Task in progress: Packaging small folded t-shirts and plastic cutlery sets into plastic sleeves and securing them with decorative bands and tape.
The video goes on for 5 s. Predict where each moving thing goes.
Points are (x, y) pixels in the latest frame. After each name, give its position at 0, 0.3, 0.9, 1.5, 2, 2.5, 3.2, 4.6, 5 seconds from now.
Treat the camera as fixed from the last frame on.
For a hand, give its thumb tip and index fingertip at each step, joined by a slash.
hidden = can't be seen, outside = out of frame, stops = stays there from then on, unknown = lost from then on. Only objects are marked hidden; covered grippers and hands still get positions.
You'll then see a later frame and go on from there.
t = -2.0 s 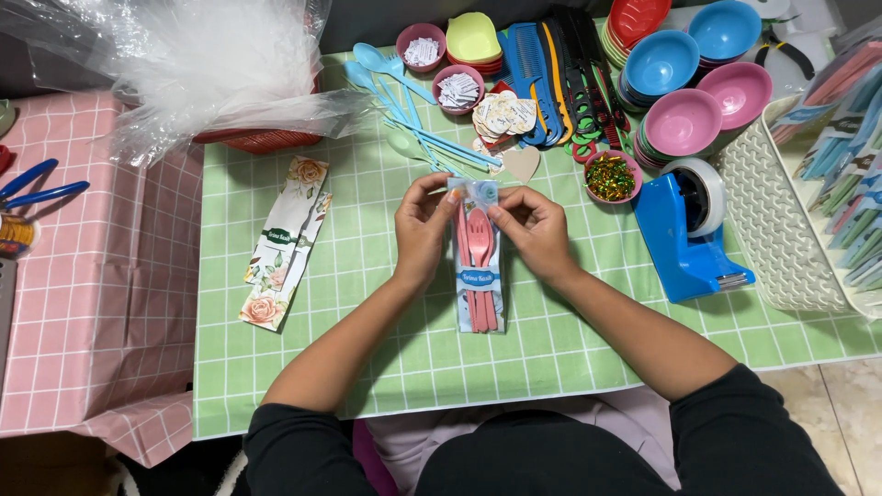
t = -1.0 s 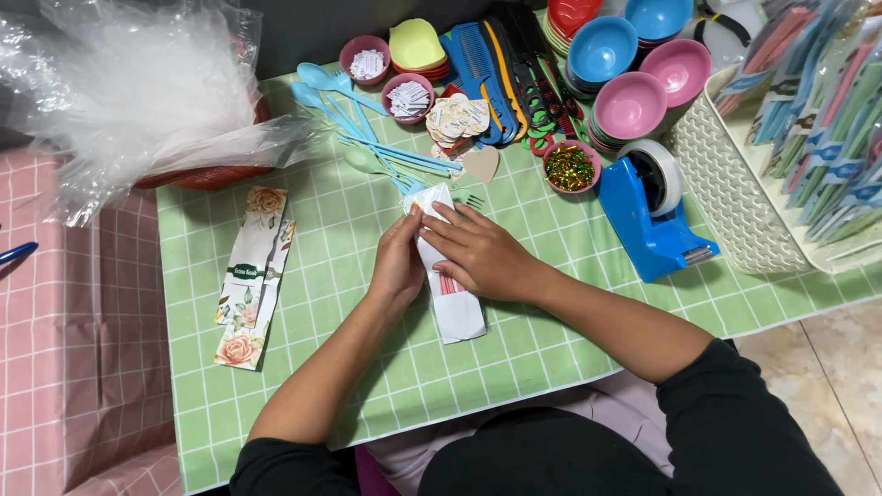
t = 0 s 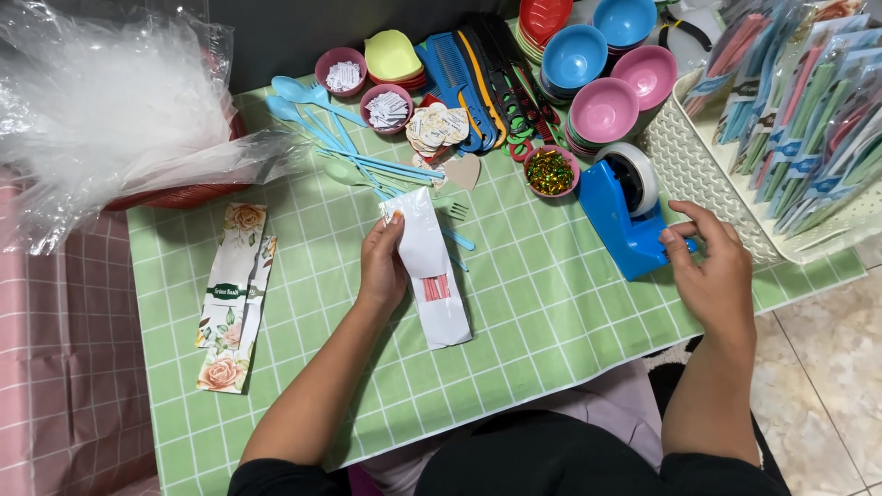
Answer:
right hand: (669, 232)/(671, 206) (671, 233)/(683, 203) (678, 243)/(675, 200) (686, 252)/(692, 210) (683, 258)/(690, 228) (681, 262)/(678, 239) (683, 263)/(704, 234) (679, 266)/(722, 240) (673, 261)/(675, 245)

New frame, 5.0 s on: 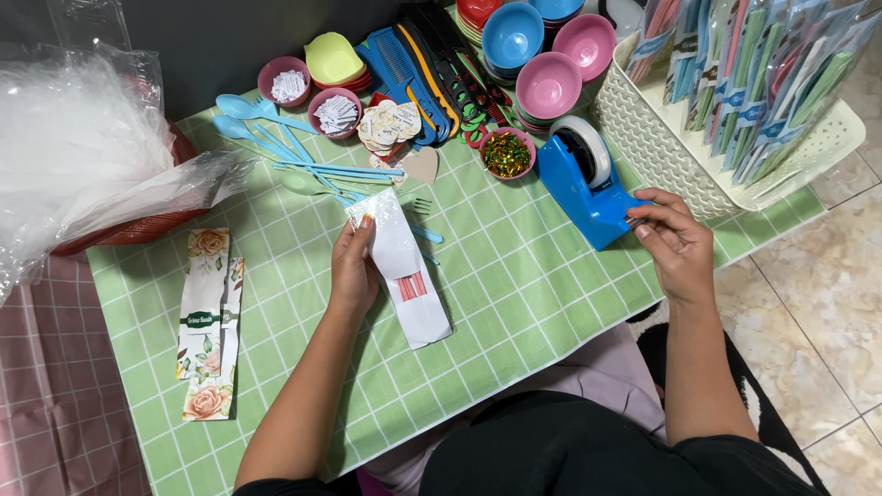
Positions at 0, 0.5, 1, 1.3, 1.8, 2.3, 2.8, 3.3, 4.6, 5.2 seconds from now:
packet of pink cutlery: (404, 270) (402, 270) (402, 269) (402, 270) (404, 271) (403, 270) (405, 271) (407, 273) (376, 257) (371, 258)
piece of clear tape: hidden hidden hidden hidden hidden hidden hidden (653, 267) (356, 208) (356, 228)
left hand: (367, 220)/(372, 213) (367, 220)/(373, 213) (368, 221)/(373, 214) (368, 221)/(373, 215) (369, 222)/(375, 215) (369, 221)/(374, 215) (370, 221)/(376, 214) (375, 222)/(380, 217) (330, 219)/(333, 204) (335, 225)/(330, 207)
right hand: (634, 227)/(635, 211) (634, 227)/(638, 200) (635, 232)/(664, 187) (634, 234)/(666, 187) (637, 235)/(667, 184) (638, 234)/(667, 183) (634, 239)/(668, 186) (648, 269)/(677, 249) (363, 206)/(356, 141) (365, 219)/(364, 157)

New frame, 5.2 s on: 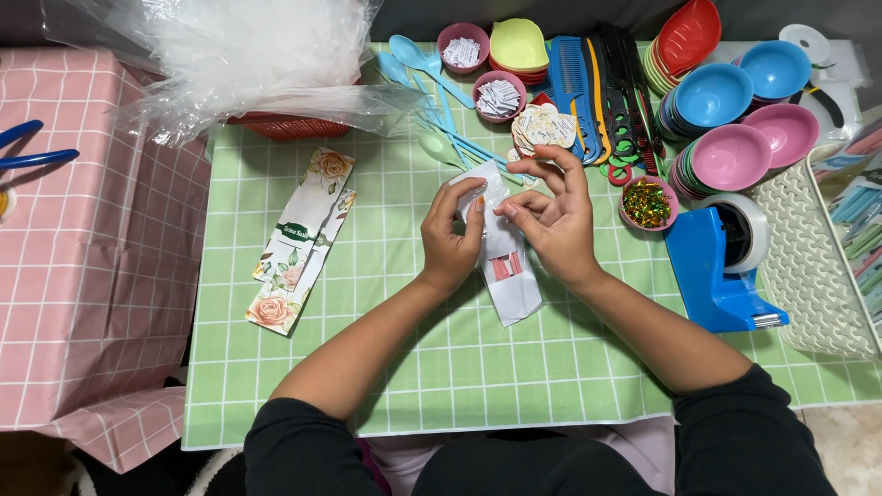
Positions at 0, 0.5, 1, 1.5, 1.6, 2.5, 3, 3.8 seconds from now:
packet of pink cutlery: (498, 244) (502, 248) (506, 250) (507, 255) (507, 255) (517, 266) (500, 248) (506, 232)
left hand: (477, 200)/(482, 181) (480, 203)/(488, 188) (478, 207)/(492, 190) (485, 207)/(490, 194) (487, 206)/(491, 195) (504, 216)/(503, 205) (479, 195)/(476, 184) (496, 220)/(467, 162)
right hand: (509, 205)/(542, 148) (505, 211)/(539, 157) (509, 211)/(541, 155) (510, 215)/(537, 155) (509, 215)/(535, 156) (521, 217)/(519, 155) (515, 212)/(513, 171) (514, 205)/(505, 175)

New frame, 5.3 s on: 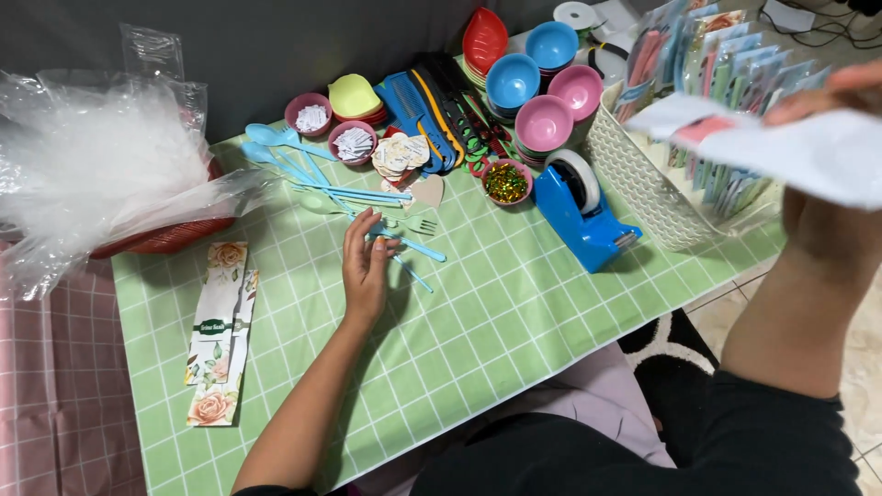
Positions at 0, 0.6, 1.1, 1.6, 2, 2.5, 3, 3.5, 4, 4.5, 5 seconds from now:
packet of pink cutlery: (765, 143) (658, 94) (638, 110) stops
floral card with orange rose and green band: (218, 311) (218, 311) (218, 311) (218, 311) (231, 301) (321, 295) (428, 284) (431, 287) stops
left hand: (379, 239)/(379, 216) (390, 239)/(379, 215) (385, 240)/(367, 212) (341, 258)/(335, 266) (255, 296)/(204, 279) (344, 293)/(298, 252) (346, 248)/(330, 236) (202, 234)/(177, 221) (188, 236)/(181, 226) (191, 230)/(180, 222) (165, 221)/(174, 223)
right hand: (803, 126)/(823, 88) (678, 96)/(680, 76) (697, 88)/(698, 103) (497, 353)/(509, 367) (429, 309)/(442, 317) (424, 288)/(429, 305) (424, 269)/(433, 286) (428, 276)/(432, 289) (429, 276)/(434, 290) (429, 279)/(433, 291) (429, 281)/(435, 297)

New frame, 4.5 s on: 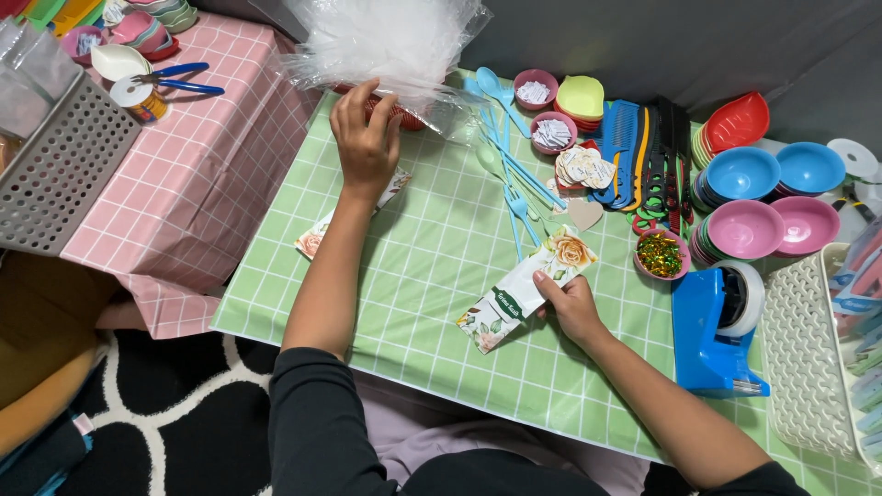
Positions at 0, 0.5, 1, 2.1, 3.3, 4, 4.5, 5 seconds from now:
floral card with orange rose and green band: (526, 288) (524, 290) (523, 292) (537, 278) (547, 278) (550, 284) (555, 256) (554, 242)
clear plastic sleeve: hidden (417, 104) (405, 88) (500, 242) (557, 246) stops
clear plastic sleeve: hidden hidden (423, 107) (475, 177) (471, 188) (448, 165) (431, 186) (431, 186)
left hand: (396, 110)/(394, 99) (388, 91)/(391, 97) (359, 63)/(370, 54) (497, 218)/(512, 199) (524, 273)/(524, 244) (487, 223)/(469, 177) (532, 276)/(543, 220) (522, 270)/(531, 238)
right hand: (534, 278)/(528, 290) (533, 279)/(527, 297) (532, 281)/(528, 299) (542, 267)/(603, 219) (564, 253)/(556, 249) (568, 253)/(558, 247) (586, 240)/(579, 225) (551, 257)/(600, 221)

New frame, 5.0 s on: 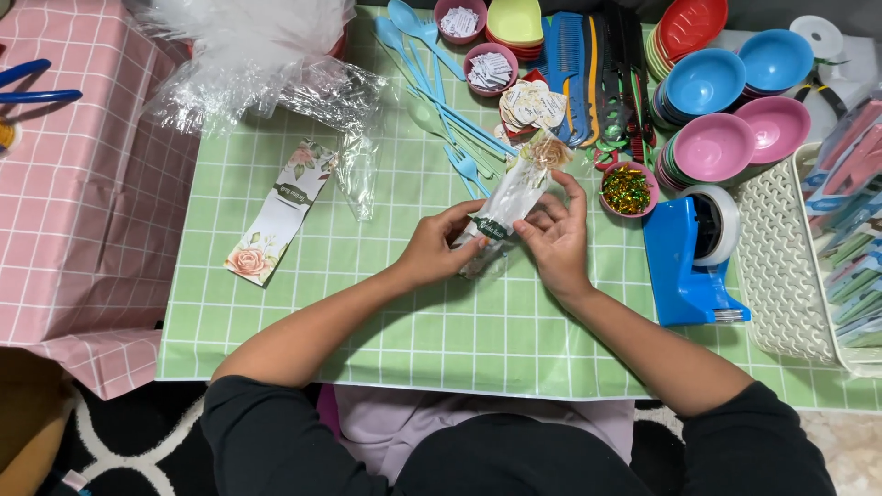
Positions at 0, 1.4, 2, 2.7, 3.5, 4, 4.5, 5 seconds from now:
floral card with orange rose and green band: (513, 201) (507, 229) (469, 220) (457, 217) (459, 219) (471, 195) (518, 159) (518, 162)
clear plastic sleeve: (515, 209) (514, 201) (520, 205) (486, 261) (526, 218) (544, 202) stops
left hand: (483, 239)/(487, 202) (493, 230)/(494, 218) (455, 201)/(447, 182) (441, 185)/(434, 144) (461, 243)/(461, 185) (468, 221)/(469, 187) (481, 229)/(453, 166) (489, 242)/(487, 232)
right hand: (512, 221)/(559, 169) (518, 212)/(519, 218) (517, 218)/(516, 206) (490, 269)/(484, 221) (519, 228)/(520, 202) (507, 238)/(503, 224) (504, 239)/(504, 246) (501, 247)/(495, 251)

